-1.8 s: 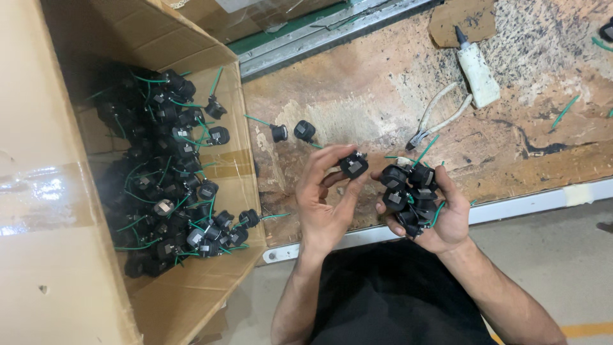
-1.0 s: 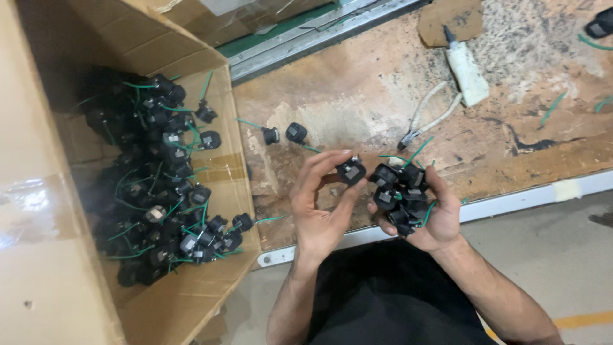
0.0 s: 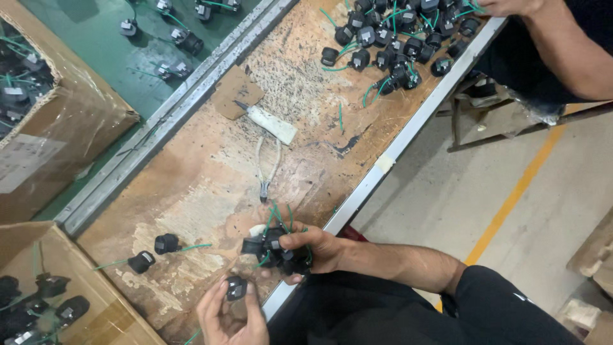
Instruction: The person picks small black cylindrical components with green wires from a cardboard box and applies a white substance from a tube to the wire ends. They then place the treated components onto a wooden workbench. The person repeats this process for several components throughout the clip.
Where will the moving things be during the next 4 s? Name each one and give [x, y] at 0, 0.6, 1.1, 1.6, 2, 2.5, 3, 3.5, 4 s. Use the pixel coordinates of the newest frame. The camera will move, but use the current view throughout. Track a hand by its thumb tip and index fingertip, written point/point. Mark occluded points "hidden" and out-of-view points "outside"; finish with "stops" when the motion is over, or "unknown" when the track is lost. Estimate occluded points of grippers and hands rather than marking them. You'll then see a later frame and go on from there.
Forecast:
black cylindrical component: [236, 287] [238, 285] [241, 281] [241, 280] [242, 281] [242, 280] [241, 280] [243, 280] [253, 266]
bunch of black components with green wires: [280, 249] [361, 142] [383, 80] [388, 65] [381, 52] [381, 49] [375, 48] [371, 43] hidden
left hand: [250, 287]/[224, 286] [251, 281]/[227, 279] [253, 281]/[231, 277] [251, 279]/[230, 275] [252, 280]/[231, 275] [253, 279]/[232, 274] [253, 280]/[230, 275] [256, 279]/[232, 273] [266, 272]/[241, 260]
right hand: [284, 240]/[256, 239] [348, 156]/[346, 130] [365, 93]/[371, 73] [386, 80]/[383, 64] [377, 79]/[368, 60] [387, 73]/[383, 67] [363, 82]/[351, 75] [365, 78]/[359, 72] [291, 236]/[286, 218]

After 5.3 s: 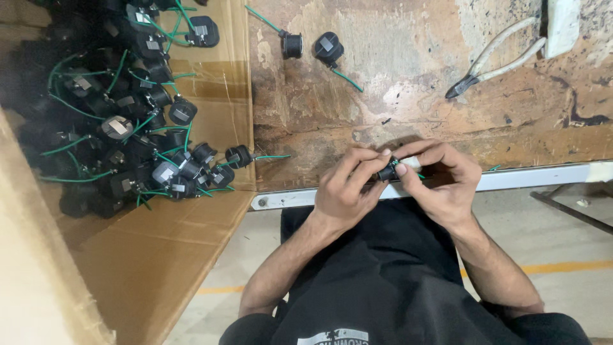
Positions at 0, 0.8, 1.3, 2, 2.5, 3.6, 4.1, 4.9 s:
short green wire: [412, 171] [415, 170] [411, 173] [399, 174] [405, 170] [408, 174] [402, 172] [396, 164]
right hand: [401, 167]/[415, 165] [407, 168]/[415, 163] [398, 171]/[406, 164] [393, 170]/[398, 160] [398, 167]/[404, 160] [395, 170]/[410, 164] [394, 172]/[400, 156] [396, 168]/[404, 158]

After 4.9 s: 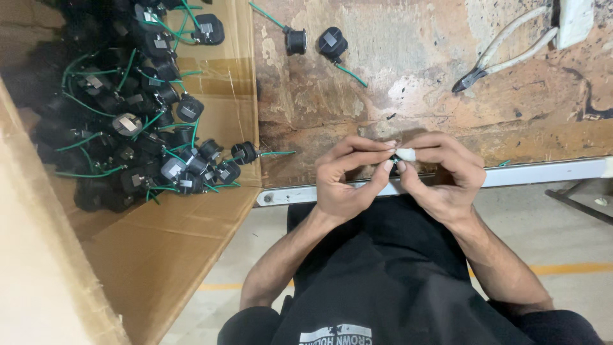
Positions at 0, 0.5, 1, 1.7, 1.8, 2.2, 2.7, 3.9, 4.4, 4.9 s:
black cylindrical component: [393, 165] [396, 152] [401, 154] [399, 154] [400, 152] [395, 145] [399, 139] [408, 153] stops
short green wire: [402, 160] [416, 145] [417, 145] [403, 130] [398, 115] [410, 122] [421, 126] [425, 143] [435, 141] [426, 143]
left hand: [388, 163]/[392, 150] [402, 162]/[394, 132] [403, 167]/[392, 139] [405, 169]/[382, 143] [408, 167]/[384, 138] [405, 159]/[387, 129] [407, 155]/[389, 117] [408, 170]/[410, 136] [410, 168]/[411, 136] [410, 169]/[414, 137]
right hand: [402, 164]/[410, 153] [419, 152]/[429, 134] [421, 150]/[426, 137] [394, 168]/[413, 140] [398, 167]/[416, 136] [422, 137]/[419, 113] [434, 136]/[435, 117] [425, 146]/[433, 140] [428, 144]/[432, 135] [427, 144]/[434, 134]

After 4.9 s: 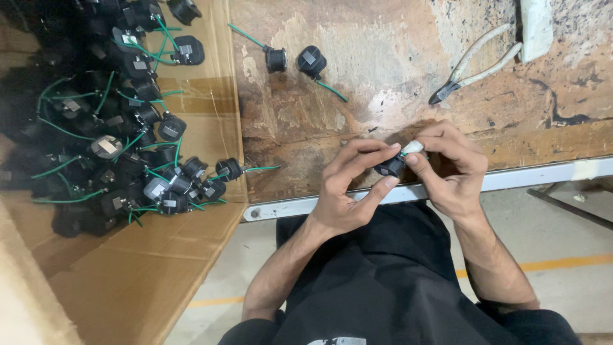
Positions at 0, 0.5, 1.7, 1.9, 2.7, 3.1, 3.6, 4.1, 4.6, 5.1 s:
black cylindrical component: [391, 165] [394, 172] [395, 178] [395, 178] [386, 171] [389, 174] [394, 175] stops
short green wire: [406, 153] [414, 159] [416, 165] [416, 165] [410, 158] [407, 157] [414, 159] stops
left hand: [392, 180]/[394, 149] [392, 186]/[392, 159] [390, 190]/[395, 169] [391, 190]/[394, 170] [387, 185]/[384, 156] [389, 188]/[388, 161] [392, 188]/[393, 167] stops
right hand: [407, 155]/[413, 145] [404, 158]/[407, 149] [404, 169]/[401, 157] [403, 167]/[401, 157] [406, 163]/[410, 146] [401, 158]/[405, 150] [403, 160]/[403, 153] stops

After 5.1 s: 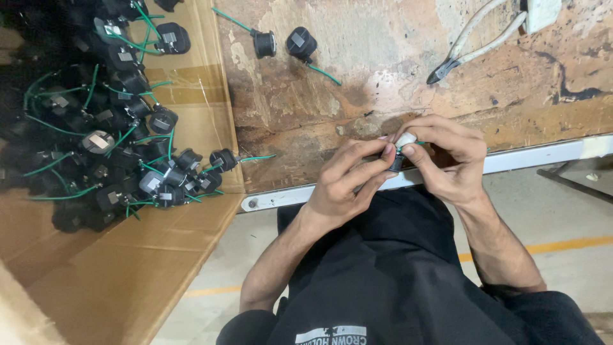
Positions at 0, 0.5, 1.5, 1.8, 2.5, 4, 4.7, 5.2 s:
black cylindrical component: [395, 161] [389, 158] [410, 123] [424, 117] outside hidden hidden hidden
short green wire: [413, 145] [407, 140] [415, 111] [415, 105] hidden hidden hidden hidden
left hand: [392, 173]/[392, 155] [390, 170]/[383, 146] [383, 157]/[359, 130] [380, 152]/[375, 141] [365, 136]/[356, 125] unknown
right hand: [402, 145]/[403, 136] [404, 146]/[406, 118] [407, 140]/[421, 113] [415, 134]/[434, 108] outside unknown

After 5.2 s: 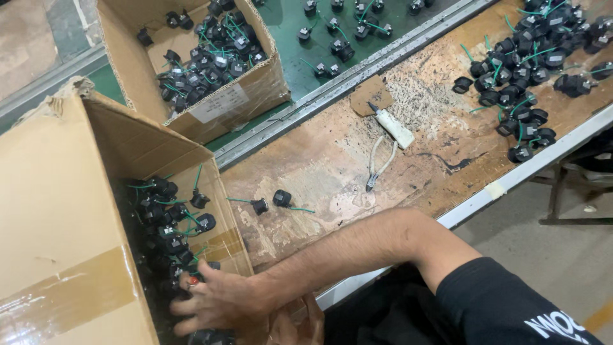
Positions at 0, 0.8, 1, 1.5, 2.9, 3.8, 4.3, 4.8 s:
handful of black components with green wires: [203, 302] [221, 272] [236, 258] [285, 234] [322, 233] stops
left hand: [294, 287]/[285, 285] [308, 280]/[293, 278] [308, 278]/[292, 277] [321, 273]/[275, 259] [367, 265]/[348, 245] [372, 269]/[351, 254] [367, 270]/[352, 261] [360, 266]/[344, 251]
right hand: [232, 331]/[181, 331] [226, 304]/[224, 294] [245, 298]/[228, 294] [310, 263]/[286, 237] [390, 251]/[379, 238] [380, 274]/[372, 242] [372, 279]/[366, 245] [377, 269]/[370, 242]

